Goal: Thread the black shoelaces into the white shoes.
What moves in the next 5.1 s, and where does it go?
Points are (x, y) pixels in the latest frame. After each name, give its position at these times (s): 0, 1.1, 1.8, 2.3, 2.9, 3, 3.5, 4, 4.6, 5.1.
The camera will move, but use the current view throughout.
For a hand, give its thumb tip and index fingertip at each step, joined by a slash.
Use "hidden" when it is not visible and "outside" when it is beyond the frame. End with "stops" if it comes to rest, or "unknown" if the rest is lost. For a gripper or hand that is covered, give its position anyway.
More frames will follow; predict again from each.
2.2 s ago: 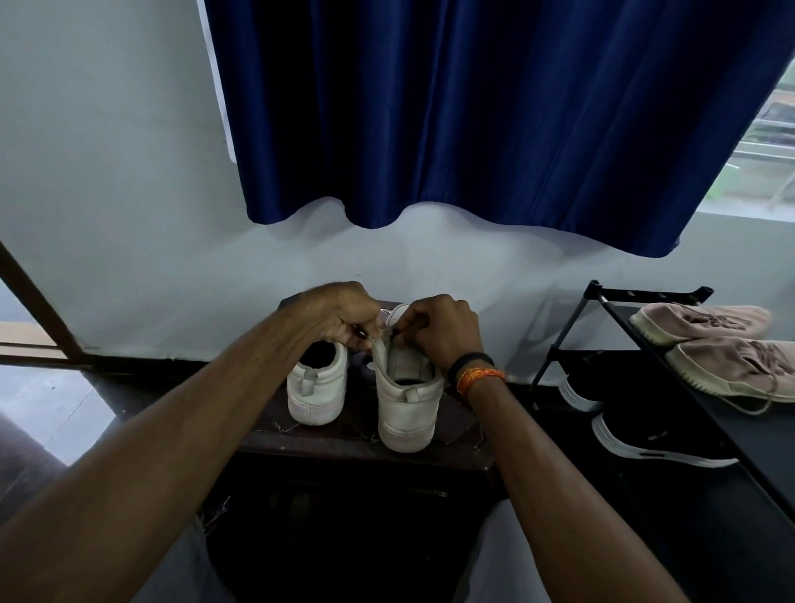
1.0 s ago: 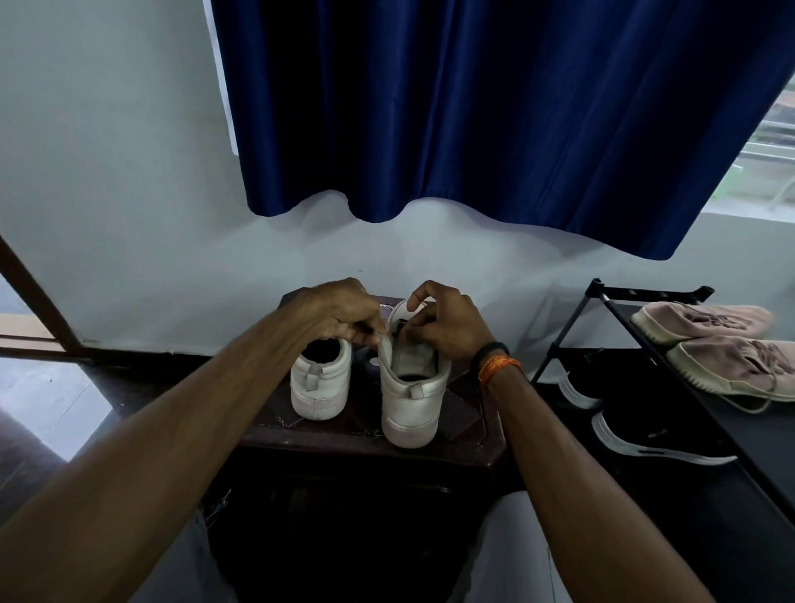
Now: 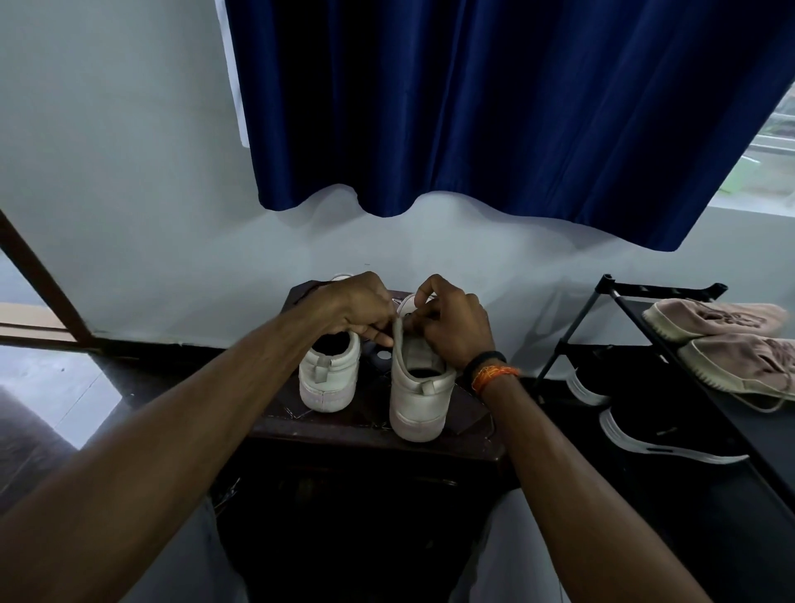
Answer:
white sneaker: (421, 377) (417, 372) (413, 371) (413, 370) (409, 365) stops
black shoelace: (411, 317) (391, 315) (389, 319) (391, 318) (384, 313) (385, 317) (407, 316) (375, 311) (413, 316) (383, 311)
left hand: (380, 322)/(395, 329) (348, 277)/(348, 271) (389, 301)/(390, 305) (368, 310)/(355, 308) (394, 292)/(375, 298) (397, 279)/(381, 289) (382, 314)/(386, 321) (322, 275)/(308, 278) (388, 322)/(400, 321) (341, 272)/(343, 277)
right hand: (420, 323)/(421, 307) (446, 325)/(448, 304) (440, 328)/(454, 330) (454, 334)/(457, 337) (372, 339)/(402, 358) (376, 343)/(404, 363) (394, 335)/(403, 358) (397, 346)/(408, 358) (397, 333)/(410, 350) (402, 344)/(410, 360)

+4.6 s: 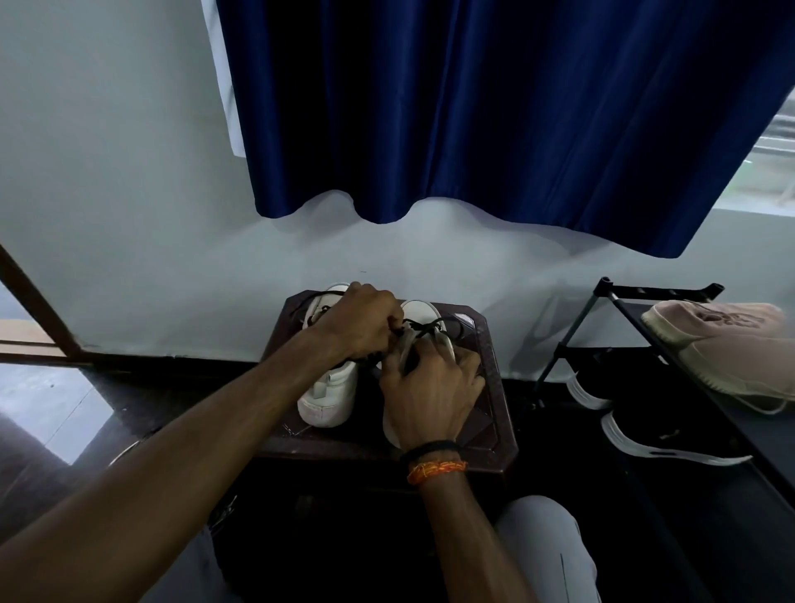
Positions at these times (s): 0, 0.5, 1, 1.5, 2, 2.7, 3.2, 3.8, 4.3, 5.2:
black shoelace: (412, 326) (381, 321) (409, 326) (391, 329) (405, 321) (410, 327) (397, 329) (384, 333) (400, 331) (405, 287)
left hand: (387, 332)/(399, 331) (338, 283)/(340, 288) (393, 331)/(390, 337) (368, 309)/(368, 315) (398, 328)/(395, 320) (422, 335)/(374, 347) (368, 311)/(370, 318) (351, 290)/(365, 284) (384, 316)/(365, 322) (414, 217)/(420, 215)
right hand: (397, 344)/(410, 361) (403, 356)/(411, 371) (404, 343)/(410, 365) (402, 351)/(417, 360) (436, 342)/(446, 334) (447, 344)/(453, 347) (444, 348)/(446, 348) (422, 324)/(408, 312) (426, 341)/(414, 324) (439, 290)/(429, 306)

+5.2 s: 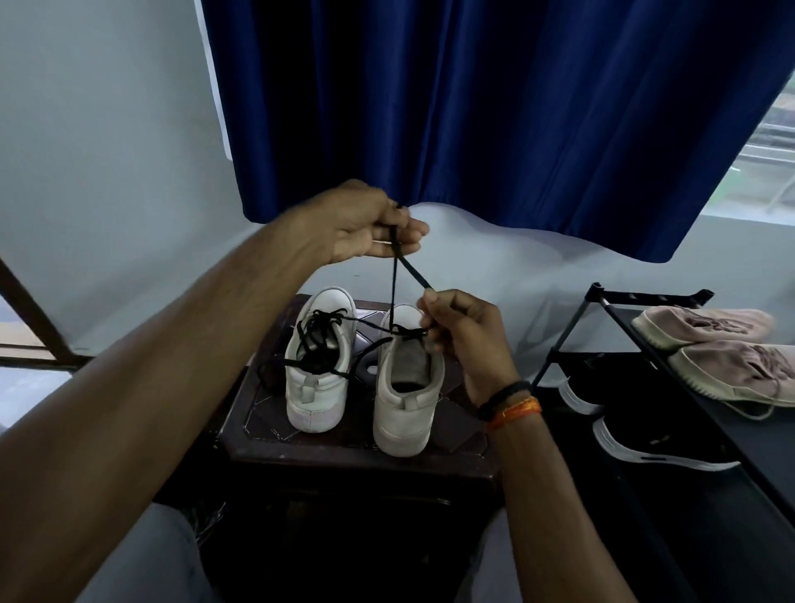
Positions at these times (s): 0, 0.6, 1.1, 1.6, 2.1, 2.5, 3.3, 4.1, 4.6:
black shoelace: (395, 292) (392, 327) (405, 326) (396, 328) (427, 333) stops
left hand: (404, 222)/(410, 220) (329, 267)/(314, 247) (441, 301)/(442, 307) (428, 298)/(414, 306) (421, 339)/(415, 343) (406, 333)/(418, 341) (415, 340)/(415, 340) (413, 346)/(416, 345) (410, 346)/(417, 349)
right hand: (429, 295)/(419, 311) (475, 298)/(465, 319) (439, 283)/(442, 310) (418, 329)/(426, 316) (437, 339)/(444, 360) (438, 338)/(432, 335) (440, 341)/(433, 335) (432, 336)/(430, 342) (434, 338)/(430, 338)

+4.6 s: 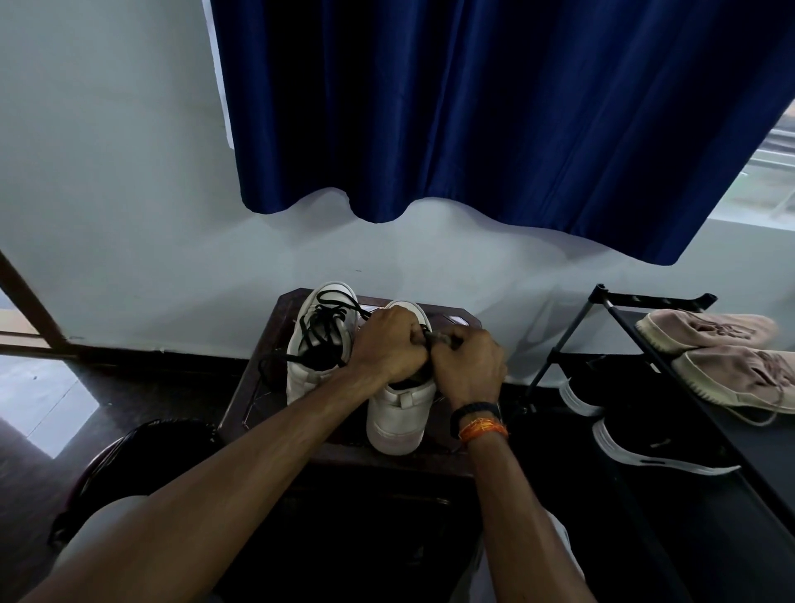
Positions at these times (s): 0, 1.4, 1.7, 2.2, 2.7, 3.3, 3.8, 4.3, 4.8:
black shoelace: (429, 336) (427, 332) (427, 333) (429, 333) (427, 329) (422, 333) (444, 343) (426, 333) (434, 337)
left hand: (414, 344)/(421, 347) (411, 345)/(424, 348) (410, 350)/(422, 347) (411, 342)/(421, 341) (405, 333)/(416, 317) (408, 343)/(411, 316) (390, 344)/(395, 313) (390, 339)/(392, 317) (417, 334)/(416, 330)
right hand: (439, 337)/(435, 336) (441, 346)/(431, 338) (436, 347)/(425, 341) (436, 350)/(427, 347) (443, 342)/(429, 336) (462, 348)/(454, 340) (534, 349)/(539, 339) (453, 355)/(454, 364) (458, 360)/(454, 347)

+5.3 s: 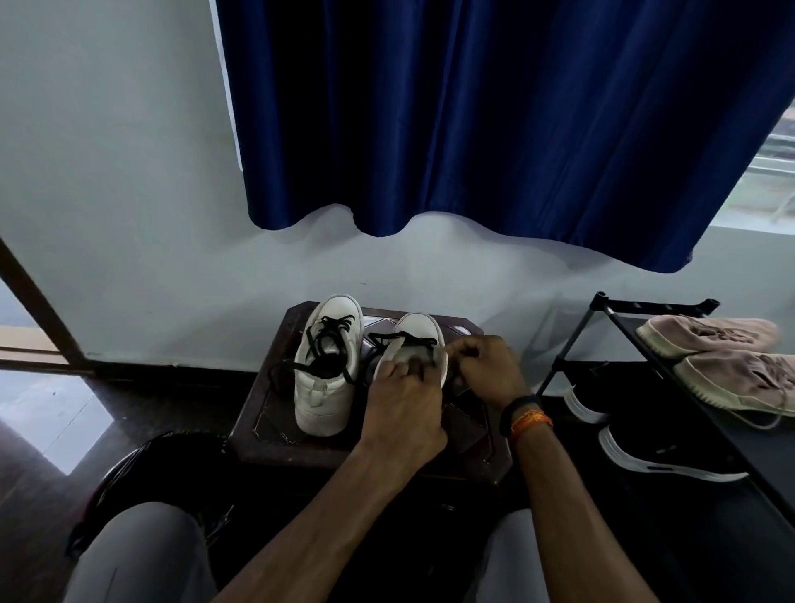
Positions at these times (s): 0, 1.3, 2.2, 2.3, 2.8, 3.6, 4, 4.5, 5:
white sneaker: (407, 373) (409, 377) (407, 379) (407, 380) (407, 380) (404, 395) stops
black shoelace: (420, 341) (422, 340) (420, 342) (418, 341) (420, 342) (467, 377) (464, 369) (436, 343) (408, 340)
left hand: (431, 419)/(430, 357) (428, 445)/(424, 394) (436, 386)/(429, 352) (439, 379)/(430, 343) (433, 408)/(428, 359) (472, 326)/(471, 311) (450, 317)/(440, 298) (409, 326)/(397, 316) (388, 354)/(390, 355)
right hand: (457, 358)/(442, 358) (505, 412)/(496, 420) (488, 392)/(470, 387) (470, 371)/(463, 364) (477, 380)/(458, 378) (508, 257)/(456, 274) (462, 291)/(438, 303) (464, 318)/(450, 318) (415, 349)/(408, 347)

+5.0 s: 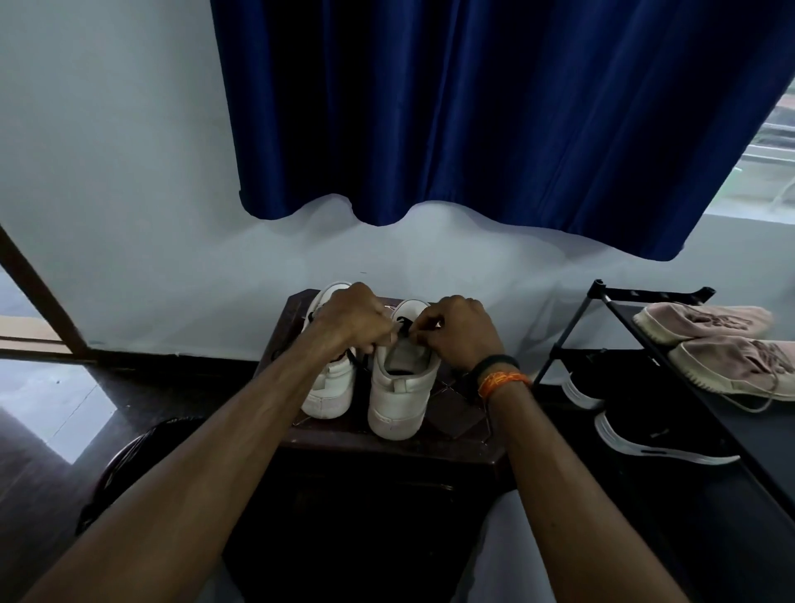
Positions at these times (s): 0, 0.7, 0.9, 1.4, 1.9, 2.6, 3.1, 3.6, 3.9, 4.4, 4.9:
black shoelace: (407, 326) (404, 323) (404, 322) (405, 323) (401, 329) (408, 328) (407, 326) (396, 325) (372, 312) (402, 326) (374, 315)
left hand: (388, 339)/(390, 339) (372, 326)/(383, 327) (372, 326)/(383, 327) (377, 333)/(383, 332) (393, 328)/(392, 331) (372, 321)/(377, 326) (384, 335)/(392, 330) (362, 317)/(366, 320) (302, 276)/(313, 272) (386, 323)/(387, 321) (293, 279)/(296, 288)
right hand: (415, 334)/(408, 332) (404, 332)/(400, 328) (404, 330)/(399, 328) (402, 327)/(398, 336) (402, 335)/(401, 328) (423, 344)/(420, 319) (419, 334)/(420, 326) (437, 341)/(447, 315) (438, 337)/(464, 324) (441, 333)/(457, 351) (448, 334)/(463, 350)

